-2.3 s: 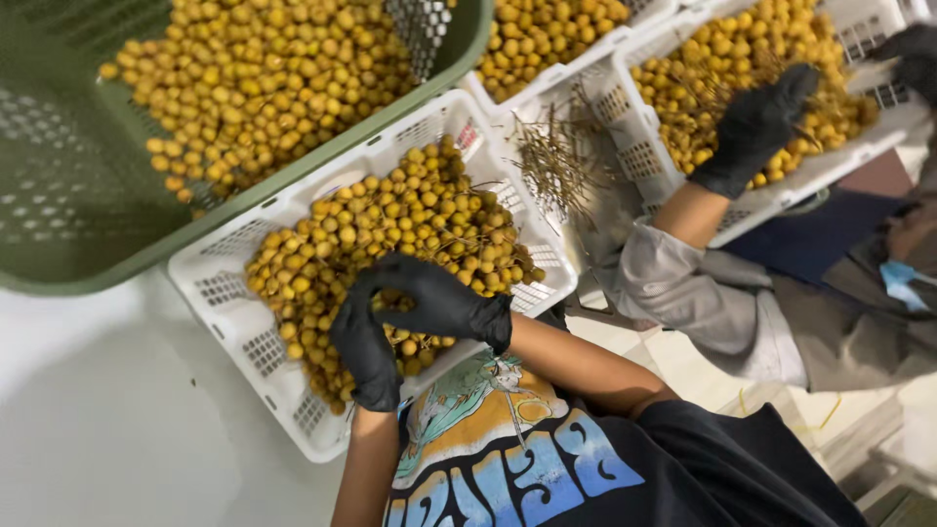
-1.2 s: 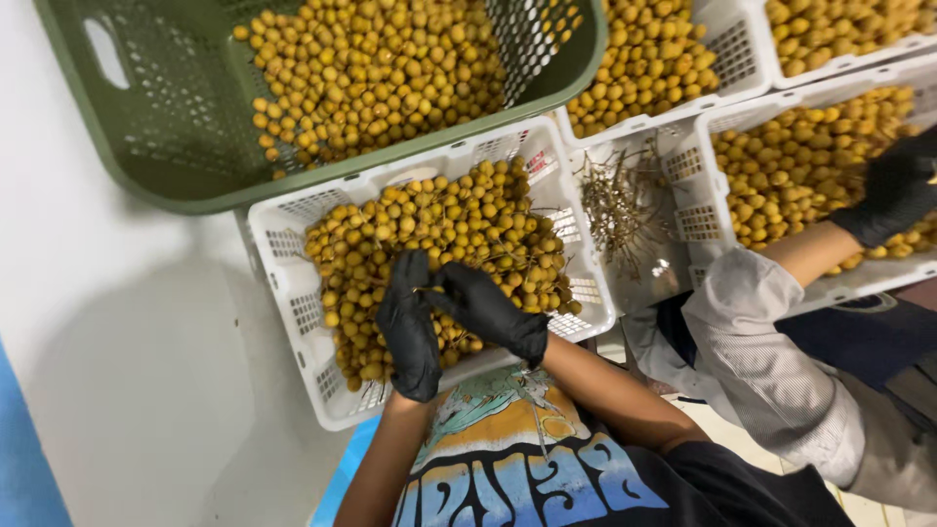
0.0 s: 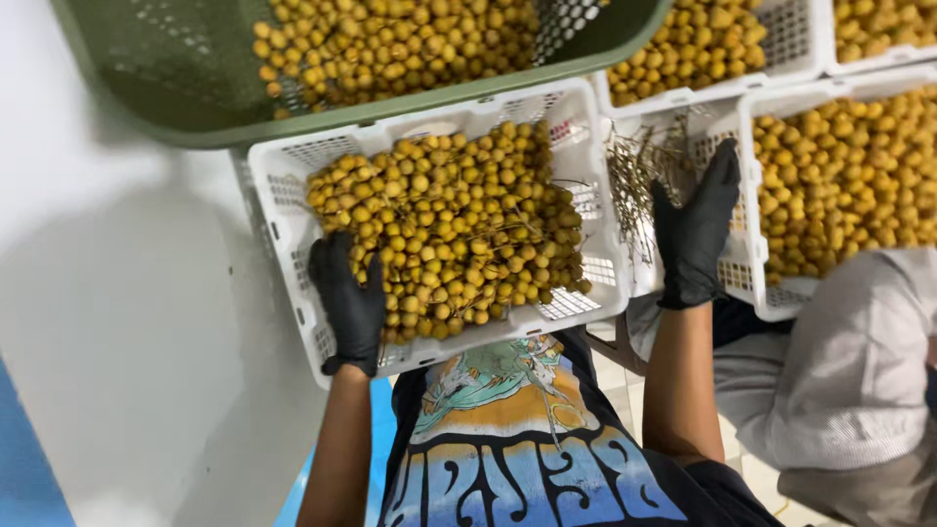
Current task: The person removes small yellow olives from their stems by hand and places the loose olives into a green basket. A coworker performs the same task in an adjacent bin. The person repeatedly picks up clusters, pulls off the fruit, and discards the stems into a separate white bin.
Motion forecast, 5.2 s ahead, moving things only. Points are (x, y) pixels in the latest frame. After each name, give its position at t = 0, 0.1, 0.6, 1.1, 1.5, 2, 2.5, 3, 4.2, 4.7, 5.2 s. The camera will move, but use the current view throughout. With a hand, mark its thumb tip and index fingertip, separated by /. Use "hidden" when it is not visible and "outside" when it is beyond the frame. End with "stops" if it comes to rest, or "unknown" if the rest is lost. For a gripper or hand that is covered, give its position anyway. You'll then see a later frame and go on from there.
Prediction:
long stem with yellow olives: hidden hidden hidden hidden (407, 243) (408, 243) (435, 234) (436, 226) (426, 242) (431, 238) (403, 239)
handful of loose yellow olives: hidden hidden hidden hidden hidden hidden hidden hidden (442, 241) (449, 233) (465, 241)
left hand: (374, 257)/(345, 232) (355, 268)/(328, 249) (382, 230)/(356, 221) (393, 243)/(384, 238) (407, 252)/(399, 231) (398, 256)/(414, 272) (430, 265)/(448, 271) (429, 261)/(446, 267) (433, 258)/(424, 235) (434, 252)/(438, 244) (385, 224)/(407, 212)
right hand: (660, 183)/(712, 154) (616, 181)/(635, 154) (403, 227)/(388, 195) (394, 227)/(390, 202) (424, 257)/(420, 244) (462, 216)/(448, 183) (455, 223)/(451, 201) (460, 217)/(441, 189) (425, 260)/(420, 229) (433, 237)/(437, 208) (444, 248)/(433, 234)

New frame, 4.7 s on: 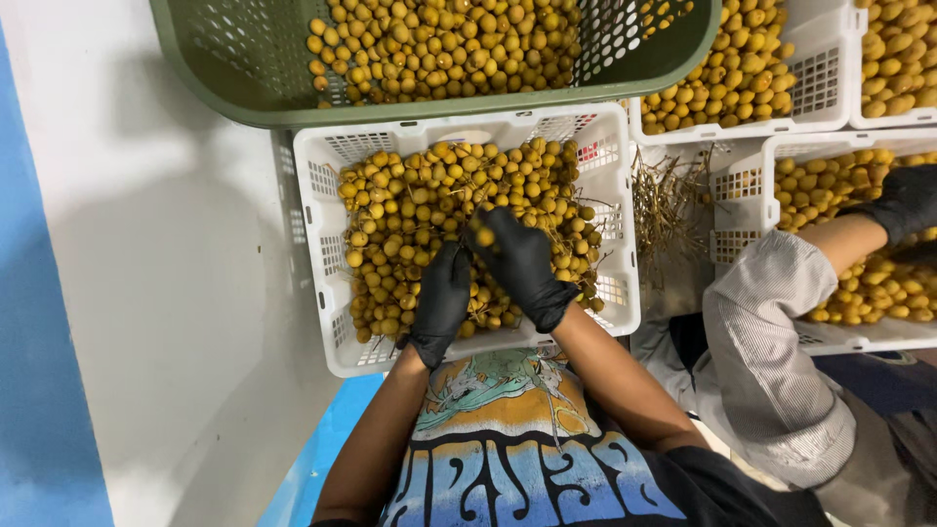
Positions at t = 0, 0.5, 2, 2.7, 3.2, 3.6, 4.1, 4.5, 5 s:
long stem with yellow olives: (464, 242) (436, 239) (445, 225) (428, 219) (424, 221) (449, 213) hidden hidden hidden
handful of loose yellow olives: (485, 237) (497, 248) (481, 237) (487, 246) (479, 259) (518, 5) hidden hidden hidden
left hand: (464, 255)/(468, 249) (420, 223)/(442, 214) (435, 216)/(468, 210) (464, 233)/(469, 214) (431, 223)/(449, 202) (450, 237)/(461, 232) (562, 272)/(563, 255) (471, 262)/(463, 239) (476, 251)/(469, 231)
right hand: (469, 239)/(476, 212) (476, 252)/(467, 237) (464, 240)/(466, 227) (474, 254)/(467, 234) (469, 267)/(471, 241) (478, 83)/outside (579, 218)/(569, 202) (593, 220)/(585, 201) (495, 259)/(490, 228)

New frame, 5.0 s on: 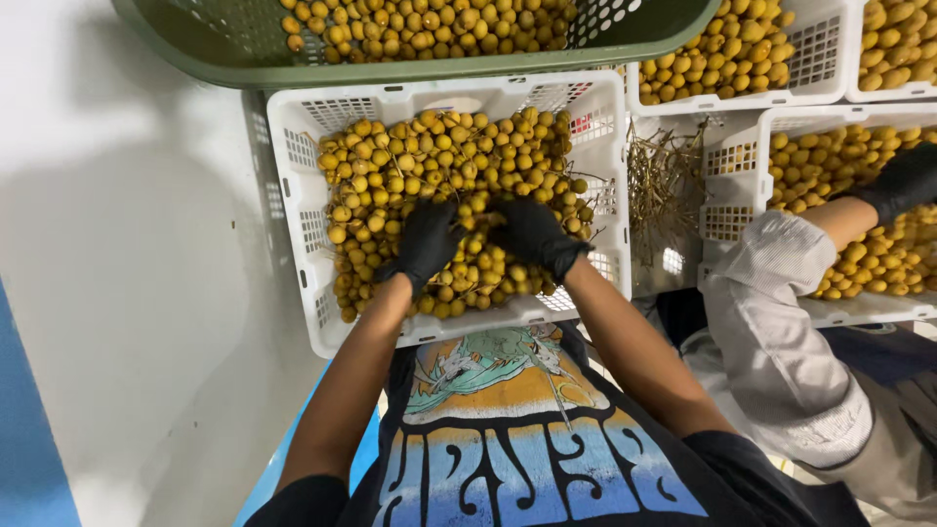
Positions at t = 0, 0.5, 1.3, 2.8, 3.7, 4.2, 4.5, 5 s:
thin twigs with a few olives: (468, 217) (463, 206) (446, 171) (685, 165) hidden hidden hidden hidden
left hand: (465, 227)/(458, 206) (435, 215)/(443, 205) (442, 201)/(449, 196) (676, 194)/(688, 156) (508, 195)/(514, 175) (492, 206)/(505, 186) (503, 214)/(509, 187) (488, 215)/(490, 204)
right hand: (485, 235)/(480, 202) (507, 229)/(498, 191) (497, 216)/(491, 187) (662, 199)/(679, 162) (549, 188)/(538, 165) (566, 194)/(545, 178) (564, 190)/(531, 179) (560, 164)/(524, 165)

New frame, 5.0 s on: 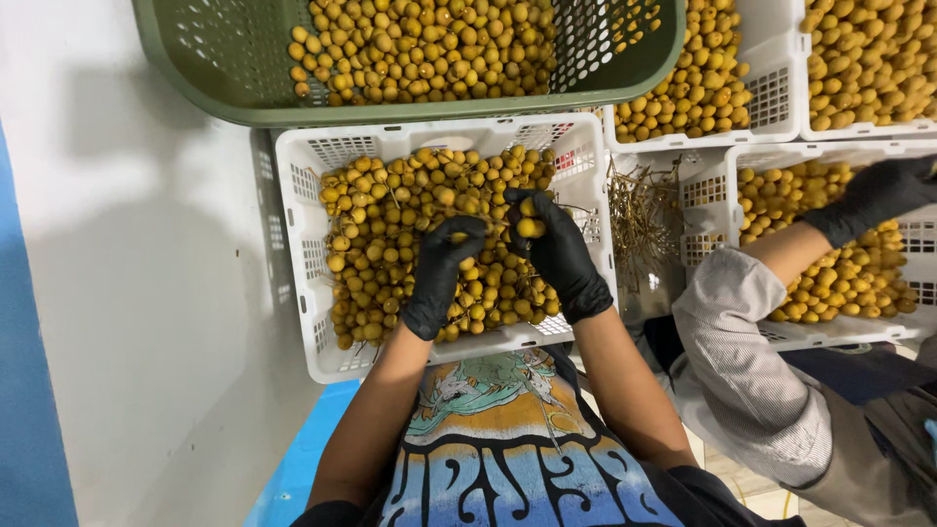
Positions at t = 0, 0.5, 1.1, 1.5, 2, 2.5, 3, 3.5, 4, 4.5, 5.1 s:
branched bunch of yellow olives: (520, 224) (495, 224) (485, 213) (478, 227) (475, 234) (447, 247) (432, 249) (423, 246) (423, 247) (402, 225) (413, 230)
left hand: (479, 241)/(480, 231) (501, 241)/(488, 227) (479, 230)/(474, 220) (471, 234)/(472, 226) (459, 231)/(464, 228) (416, 232)/(427, 220) (403, 239)/(420, 237) (395, 236)/(413, 228) (398, 228)/(411, 227) (381, 222)/(384, 197) (377, 211)/(389, 196)
right hand: (543, 194)/(511, 196) (496, 220)/(500, 191) (490, 221)/(489, 187) (487, 240)/(478, 210) (486, 228)/(485, 201) (563, 92)/(591, 22) (453, 226)/(446, 201) (492, 135)/(498, 71) (450, 210)/(459, 182) (428, 248)/(424, 219) (452, 247)/(457, 217)

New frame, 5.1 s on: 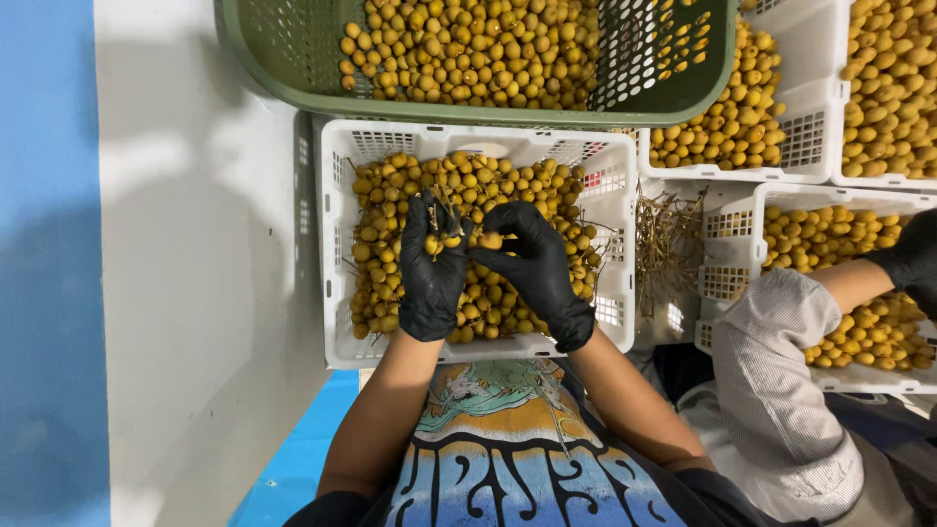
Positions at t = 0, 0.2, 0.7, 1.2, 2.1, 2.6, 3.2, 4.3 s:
branched bunch of yellow olives: (442, 233) (436, 231) (429, 220) (473, 236) (498, 245) (412, 212) (578, 242) hidden
left hand: (410, 211)/(423, 197) (409, 214)/(417, 197) (401, 206)/(414, 192) (453, 221)/(460, 195) (499, 250)/(497, 242) (396, 222)/(398, 207) (571, 254)/(580, 246) (476, 279)/(477, 254)
right hand: (480, 253)/(489, 225) (482, 258)/(481, 235) (487, 200)/(478, 159) (485, 259)/(477, 232) (504, 266)/(509, 240) (519, 195)/(516, 181) (576, 257)/(576, 234) (597, 194)/(598, 176)

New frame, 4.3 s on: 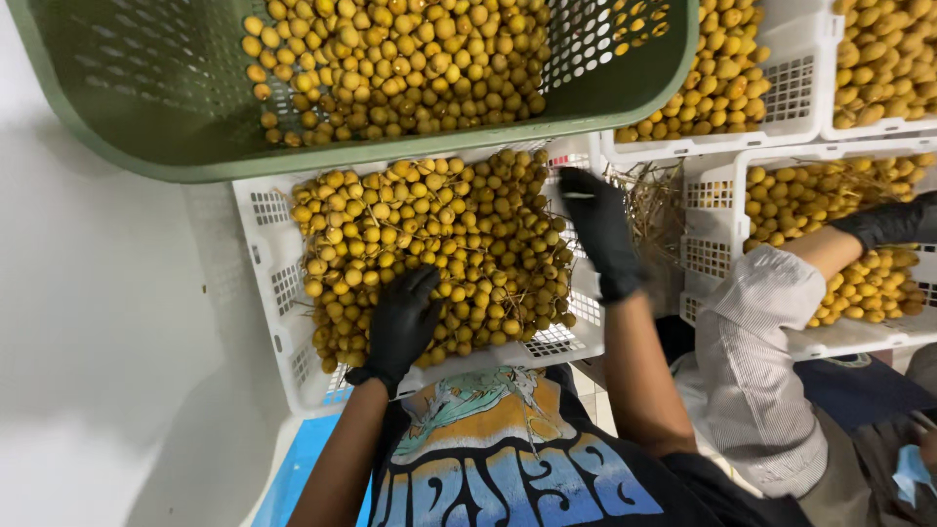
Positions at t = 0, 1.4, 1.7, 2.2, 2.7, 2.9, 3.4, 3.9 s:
cluster of yellow olives: hidden (493, 237) (514, 226) (490, 261) (484, 272) (478, 259) (465, 253) (462, 268)
left hand: (440, 300)/(437, 273) (490, 307)/(494, 308) (419, 336)/(427, 347) (462, 276)/(465, 253) (460, 273)/(467, 261) (468, 273)/(474, 268) (454, 267)/(452, 261) (444, 274)/(447, 267)
right hand: (560, 190)/(560, 168) (551, 198)/(494, 189) (558, 198)/(521, 188) (523, 231)/(479, 219) (502, 244)/(459, 218) (487, 254)/(462, 222) (464, 263)/(463, 235) (467, 251)/(457, 236)

